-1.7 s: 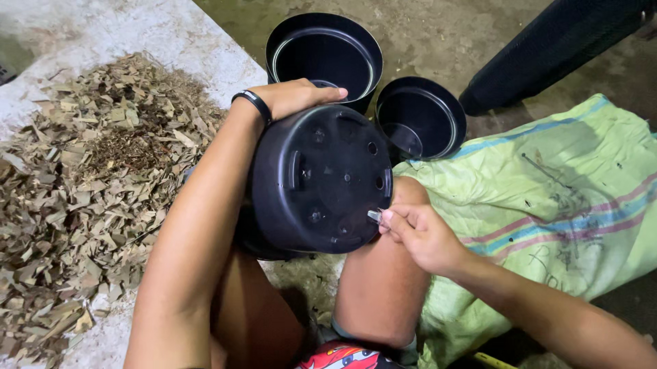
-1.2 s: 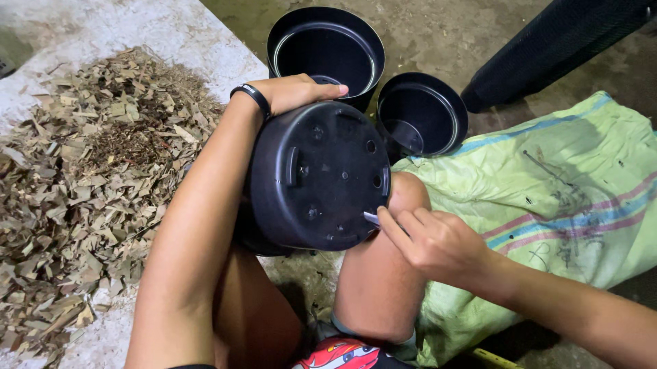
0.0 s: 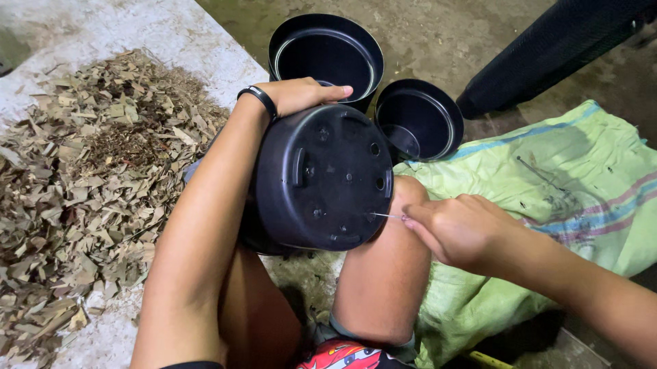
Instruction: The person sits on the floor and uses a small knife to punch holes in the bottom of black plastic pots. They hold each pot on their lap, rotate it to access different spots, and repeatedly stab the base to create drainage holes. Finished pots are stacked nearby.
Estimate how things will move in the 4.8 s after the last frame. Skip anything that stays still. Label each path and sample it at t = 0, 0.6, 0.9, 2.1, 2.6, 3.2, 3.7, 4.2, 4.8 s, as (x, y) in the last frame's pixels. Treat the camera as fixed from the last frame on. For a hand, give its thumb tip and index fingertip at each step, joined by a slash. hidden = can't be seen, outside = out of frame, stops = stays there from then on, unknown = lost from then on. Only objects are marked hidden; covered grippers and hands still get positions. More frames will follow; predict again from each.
small knife: (400, 217) (402, 220) (399, 224) (358, 218) (361, 219) (366, 226) (365, 231) (359, 232) (354, 229)
left hand: (351, 92)/(335, 121) (350, 93)/(337, 119) (347, 89)/(338, 117) (345, 90)/(340, 109) (348, 91)/(335, 117) (353, 95)/(341, 109) (354, 93)/(337, 114) stops
right hand: (410, 228)/(415, 227) (402, 220)/(402, 228) (410, 237)/(408, 224) (361, 228)/(378, 212) (379, 233)/(377, 214) (372, 230)/(377, 231) (392, 241)/(378, 216) (362, 237)/(371, 246) (360, 237)/(373, 243)

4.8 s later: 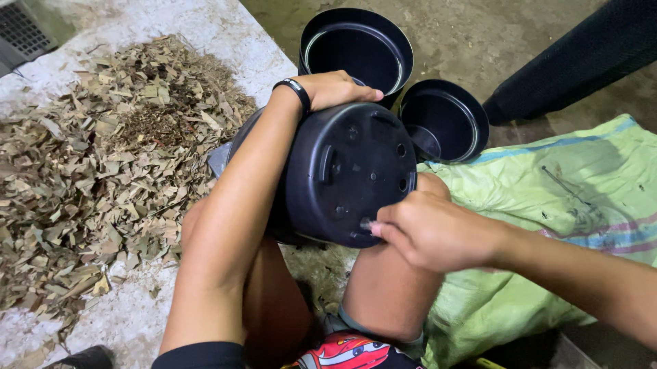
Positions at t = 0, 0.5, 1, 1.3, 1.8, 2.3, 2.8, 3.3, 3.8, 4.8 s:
small knife: (375, 227) (416, 223) (392, 142) (380, 137) (377, 136) (376, 135) (369, 133) (383, 135) (374, 139) (355, 143)
left hand: (381, 95)/(367, 111) (380, 94)/(363, 115) (377, 87)/(358, 107) (376, 88)/(357, 106) (381, 91)/(361, 106) (379, 88)/(358, 106) (382, 91)/(362, 110) (383, 87)/(363, 107) (381, 90)/(362, 106) (376, 79)/(356, 107)
right hand: (380, 234)/(392, 242) (416, 221)/(418, 228) (405, 156)/(402, 131) (402, 152)/(381, 117) (381, 139)/(397, 146) (398, 148)/(386, 121) (373, 132)/(388, 139) (395, 143)/(391, 131) (370, 138)/(391, 155) (360, 150)/(380, 148)

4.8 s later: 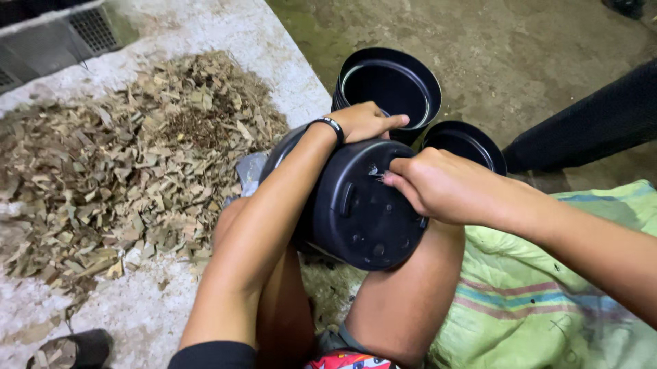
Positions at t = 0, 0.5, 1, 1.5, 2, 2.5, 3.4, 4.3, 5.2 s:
small knife: (381, 177) (377, 176) (387, 177) (381, 172) (397, 170) (440, 172) (429, 218) (425, 218) (422, 186)
left hand: (405, 123)/(382, 143) (404, 133)/(389, 150) (403, 128)/(388, 147) (399, 123)/(384, 145) (400, 124)/(382, 144) (401, 127)/(383, 153) (414, 138)/(402, 166) (408, 132)/(388, 153) (410, 131)/(389, 154)
right hand: (385, 184)/(403, 186) (385, 184)/(403, 187) (396, 192)/(398, 178) (394, 177)/(398, 156) (396, 164)/(415, 190) (442, 184)/(449, 172) (432, 224)/(437, 211) (424, 222)/(435, 214) (412, 195)/(418, 193)

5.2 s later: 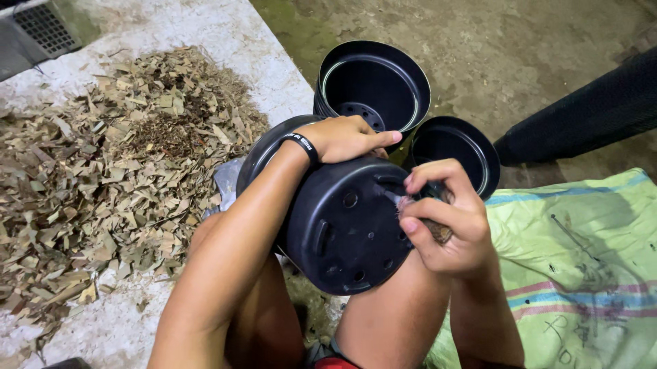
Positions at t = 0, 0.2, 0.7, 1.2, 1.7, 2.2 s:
small knife: (411, 208) (393, 199) (388, 198) (387, 200) stops
right hand: (400, 219)/(407, 216) (410, 242)/(427, 242) (440, 205)/(442, 233) (386, 234)/(406, 238) (396, 202)/(410, 227) (419, 198)/(420, 215)

